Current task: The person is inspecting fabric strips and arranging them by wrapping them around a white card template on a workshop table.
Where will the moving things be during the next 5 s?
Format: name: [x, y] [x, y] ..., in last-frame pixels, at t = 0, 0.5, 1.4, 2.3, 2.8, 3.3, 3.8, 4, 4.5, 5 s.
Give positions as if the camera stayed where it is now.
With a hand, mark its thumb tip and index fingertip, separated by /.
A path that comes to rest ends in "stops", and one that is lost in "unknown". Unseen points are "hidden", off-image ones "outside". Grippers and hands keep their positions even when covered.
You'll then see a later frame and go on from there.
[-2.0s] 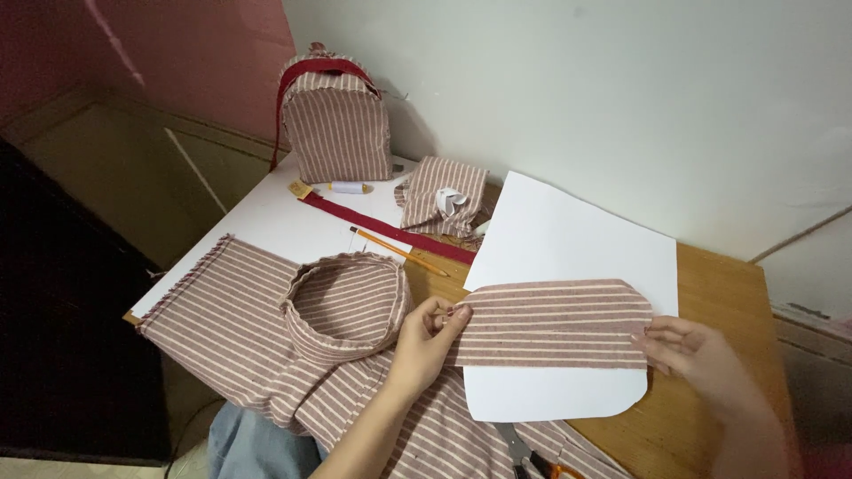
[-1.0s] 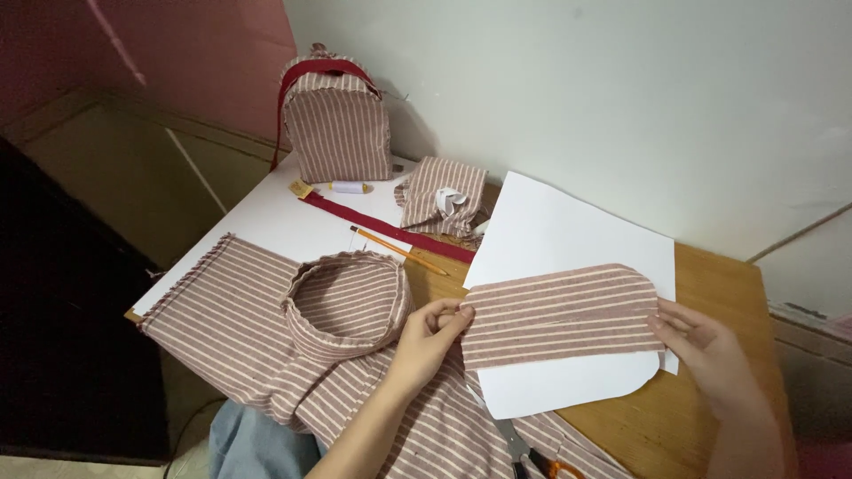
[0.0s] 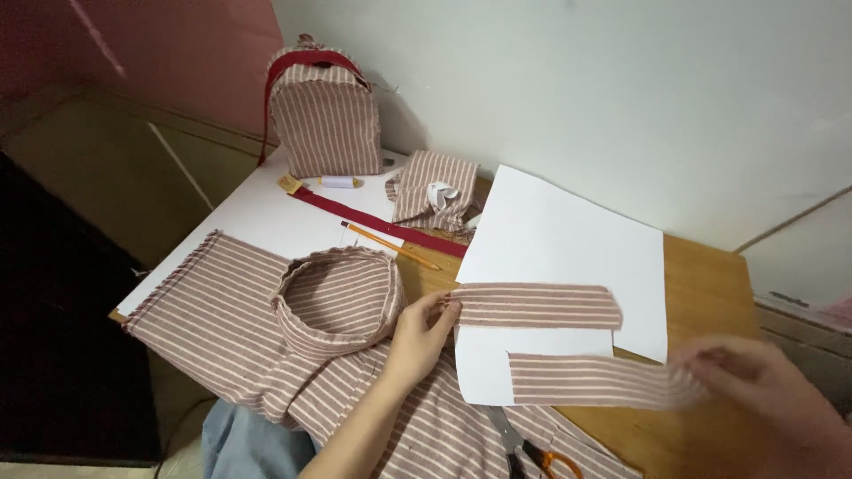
white card template: [535, 343] [534, 363] [549, 348] [546, 351] [551, 373] [553, 358] [558, 331] [549, 322] [553, 324] [567, 342]
striped fabric strip: [535, 305] [550, 318] [551, 304] [524, 317] [589, 350] [588, 323] [574, 280] [572, 266] [570, 287] [533, 327]
striped fabric strip: [602, 381] [585, 375] [621, 391] [544, 334] [564, 344] [553, 341] [555, 309] [550, 301] [557, 309] [573, 328]
left hand: [459, 308]/[464, 296] [464, 311]/[472, 299] [455, 304]/[462, 290] [462, 313]/[466, 297] [467, 316]/[475, 304] [456, 310]/[462, 294] [447, 303]/[450, 286] [443, 304]/[447, 290] [441, 301]/[441, 286] [470, 330]/[478, 307]
right hand: [691, 371]/[684, 374] [607, 309]/[580, 309] [653, 344]/[618, 348] [558, 288]/[548, 293] [569, 258]/[558, 259] [674, 282]/[666, 269] [568, 377]/[596, 375] [550, 356]/[597, 342] [572, 377]/[604, 350] [589, 353]/[590, 333]

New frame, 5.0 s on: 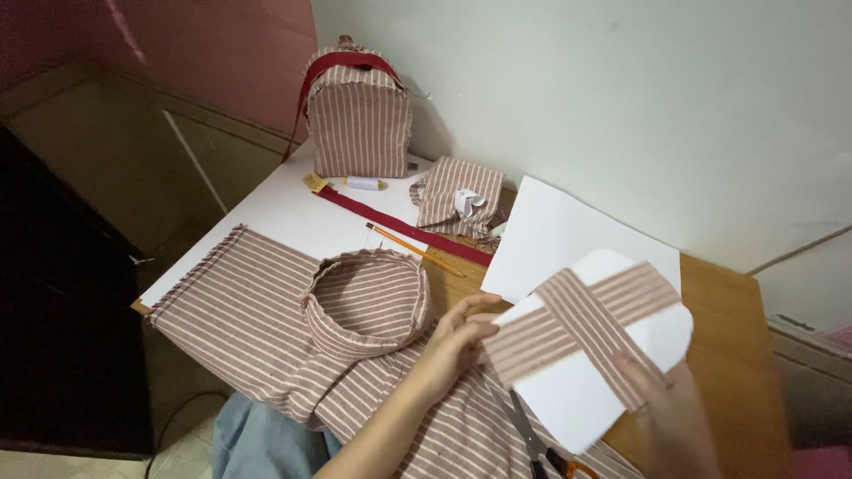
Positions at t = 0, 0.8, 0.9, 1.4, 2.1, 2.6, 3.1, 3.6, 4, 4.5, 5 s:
white card template: [592, 346] [601, 379] [596, 384] [584, 380] [584, 378] [581, 357] [577, 357] [574, 356] [569, 366] [552, 371] [545, 364]
striped fabric strip: [559, 330] [563, 381] [558, 381] [546, 376] [542, 372] [541, 347] [536, 347] [532, 346] [522, 364] [507, 368] [496, 362]
striped fabric strip: [599, 333] [575, 347] [575, 351] [568, 349] [569, 347] [578, 325] [575, 325] [572, 323] [568, 340] [552, 343] [537, 332]
left hand: [496, 330]/[502, 308] [528, 292]/[504, 257] [544, 282]/[516, 253] [563, 292]/[533, 251] [537, 288]/[533, 235] [531, 343]/[498, 289] [517, 340]/[499, 293] [501, 329]/[486, 299] [510, 328]/[517, 317] [512, 323]/[518, 315] [495, 312]/[504, 300]
right hand: [616, 357]/[614, 338] [612, 354]/[607, 329] [604, 355]/[598, 330] [593, 351]/[584, 323] [599, 350]/[593, 319] [606, 335]/[610, 305] [606, 331]/[610, 306] [604, 334]/[606, 307] [594, 344]/[591, 324] [578, 345]/[570, 320] [564, 366]/[560, 312]

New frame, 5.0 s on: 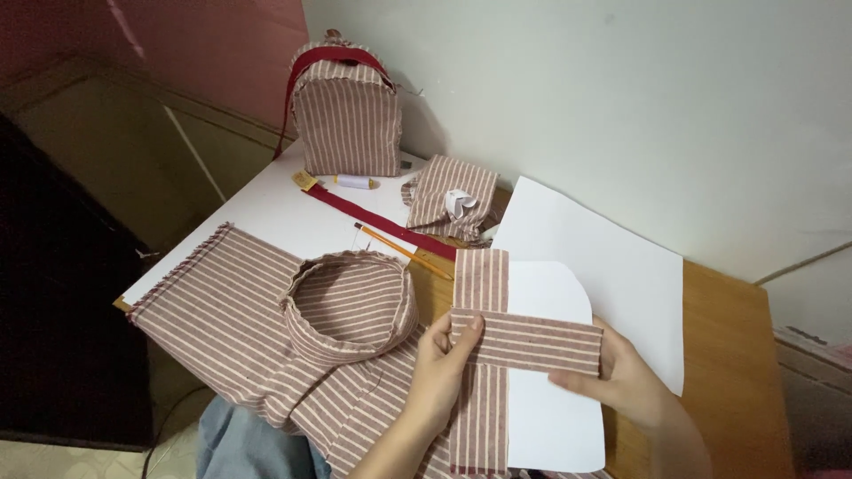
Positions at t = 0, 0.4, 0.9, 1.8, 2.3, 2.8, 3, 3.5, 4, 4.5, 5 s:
white card template: [532, 377] [507, 334] [514, 267] [516, 251] [520, 260] [544, 284] [551, 294] [575, 353] [577, 375] [578, 362] [574, 364]
striped fabric strip: [482, 373] [464, 345] [472, 294] [477, 286] [474, 285] [510, 313] [511, 315] [540, 351] [537, 357] [531, 347] [532, 348]
striped fabric strip: [526, 343] [488, 302] [493, 238] [495, 284] [498, 289] [531, 313] [530, 319] [558, 320] [588, 317] [582, 309] [577, 310]
left hand: [480, 321]/[492, 308] [442, 310]/[448, 296] [427, 256]/[388, 264] [454, 284]/[425, 257] [481, 272]/[470, 260] [518, 298]/[510, 282] [520, 306]/[513, 290] [539, 355]/[538, 304] [530, 377]/[551, 311] [527, 363]/[526, 289] [535, 328]/[528, 292]
right hand: [553, 380]/[553, 321] [535, 357]/[570, 283] [518, 350]/[518, 346] [535, 336]/[537, 327] [523, 347]/[524, 316] [549, 343]/[580, 308] [542, 355]/[565, 340] [598, 320]/[595, 311] [656, 317]/[627, 294] [630, 313]/[639, 293] [601, 317]/[608, 298]

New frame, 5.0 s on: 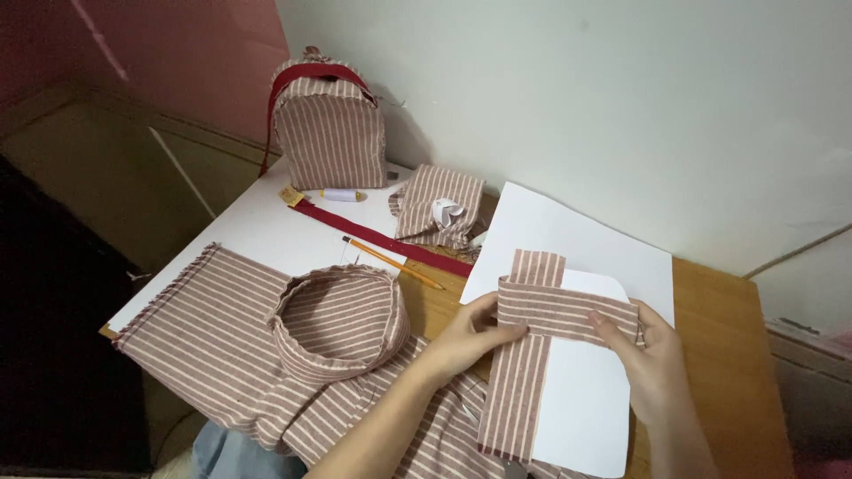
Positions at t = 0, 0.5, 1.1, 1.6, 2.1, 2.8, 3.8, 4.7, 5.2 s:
white card template: [566, 366] [563, 364] [562, 366] [555, 364] [530, 275] [542, 264] [533, 279] [547, 387] [544, 401]
striped fabric strip: [523, 353] [522, 352] [521, 357] [511, 356] [486, 305] [498, 293] [493, 304] [506, 375] [506, 385]
striped fabric strip: [566, 311] [564, 310] [566, 315] [557, 313] [490, 237] [502, 233] [490, 243] [552, 331] [555, 352]
left hand: [524, 333]/[517, 296] [520, 327]/[508, 279] [520, 340]/[507, 275] [504, 300]/[515, 303] [443, 267]/[445, 258] [447, 266]/[421, 249] [450, 266]/[418, 251] [521, 326]/[491, 285] [528, 362]/[516, 294]
right hand: [590, 318]/[596, 298] [600, 306]/[597, 295] [604, 305]/[594, 300] [588, 313]/[600, 291] [581, 331]/[574, 303] [541, 339]/[538, 324] [543, 351]/[541, 330] [596, 317]/[594, 311] [623, 310]/[626, 304]

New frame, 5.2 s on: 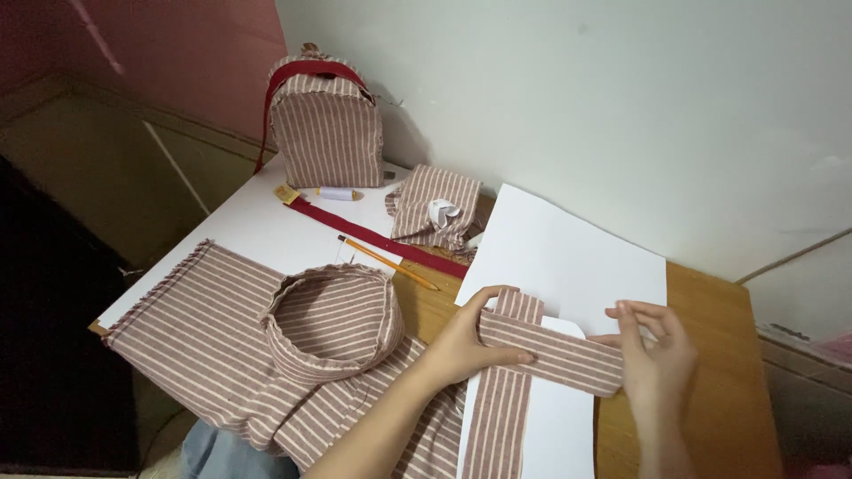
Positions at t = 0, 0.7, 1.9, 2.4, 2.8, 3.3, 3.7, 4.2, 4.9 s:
white card template: [539, 403] [546, 396] [554, 383] [550, 380] [547, 374] [552, 373] [543, 377] [537, 377] [535, 374]
striped fabric strip: [502, 386] [516, 379] [518, 372] [518, 368] [513, 362] [513, 361] [504, 362] stops
striped fabric strip: [551, 354] [555, 332] [565, 316] [563, 313] [567, 308] [574, 307] [569, 309] [565, 314] [563, 314]
left hand: [524, 364]/[513, 296] [524, 353]/[504, 282] [511, 345]/[503, 272] [515, 323]/[502, 278] [509, 337]/[501, 272] [513, 332]/[503, 270] [502, 310]/[503, 272] [495, 302]/[502, 290] [493, 303]/[492, 278]
right hand: [619, 313]/[621, 307] [605, 322]/[598, 331] [611, 309]/[607, 306] [585, 317]/[600, 304] [591, 315]/[606, 303] [599, 315]/[611, 310] [592, 317]/[603, 309] [595, 321]/[595, 307] [597, 319]/[589, 310]

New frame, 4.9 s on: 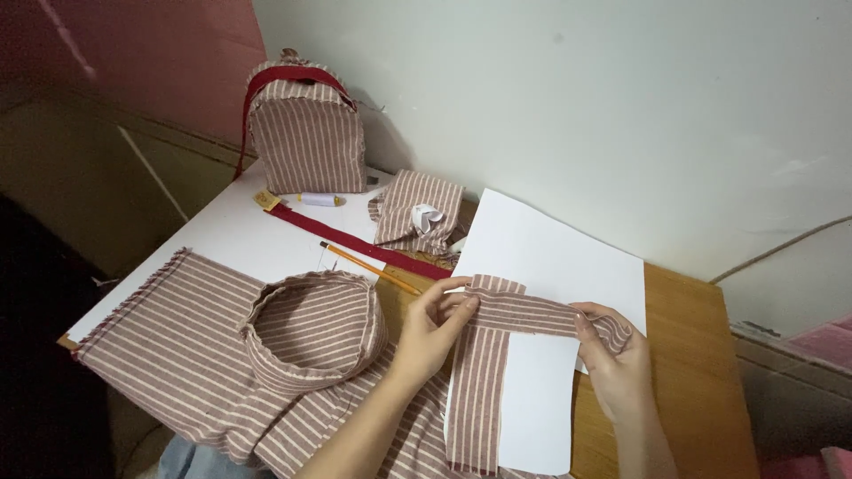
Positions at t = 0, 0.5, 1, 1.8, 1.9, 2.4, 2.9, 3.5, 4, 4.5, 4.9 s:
white card template: [516, 378] [515, 381] [515, 380] [521, 377] [518, 376] [515, 382] [517, 370] [509, 371] [507, 365] stops
striped fabric strip: [481, 370] [479, 376] [479, 375] [484, 374] [482, 373] [479, 375] [484, 360] [475, 362] [469, 358] stops
striped fabric strip: [543, 317] [544, 319] [548, 318] [521, 312] [520, 311] [524, 319] [523, 303] [523, 309] [516, 301] [516, 302] [522, 297]
left hand: [474, 308]/[473, 283] [478, 312]/[480, 300] [475, 307]/[477, 296] [471, 302]/[474, 298] [471, 303]/[476, 296] [470, 304]/[483, 306] [467, 298]/[456, 262] [470, 304]/[476, 301] [463, 291]/[465, 317] [459, 290]/[459, 323] [475, 308]/[464, 270]
right hand: [577, 321]/[569, 312] [581, 318]/[575, 307] [592, 315]/[591, 305] [565, 323]/[572, 298] [563, 325]/[569, 300] [551, 331]/[543, 313] [559, 321]/[551, 307] [548, 321]/[541, 311] [556, 316]/[552, 302] [550, 318]/[545, 295] [553, 318]/[553, 296]

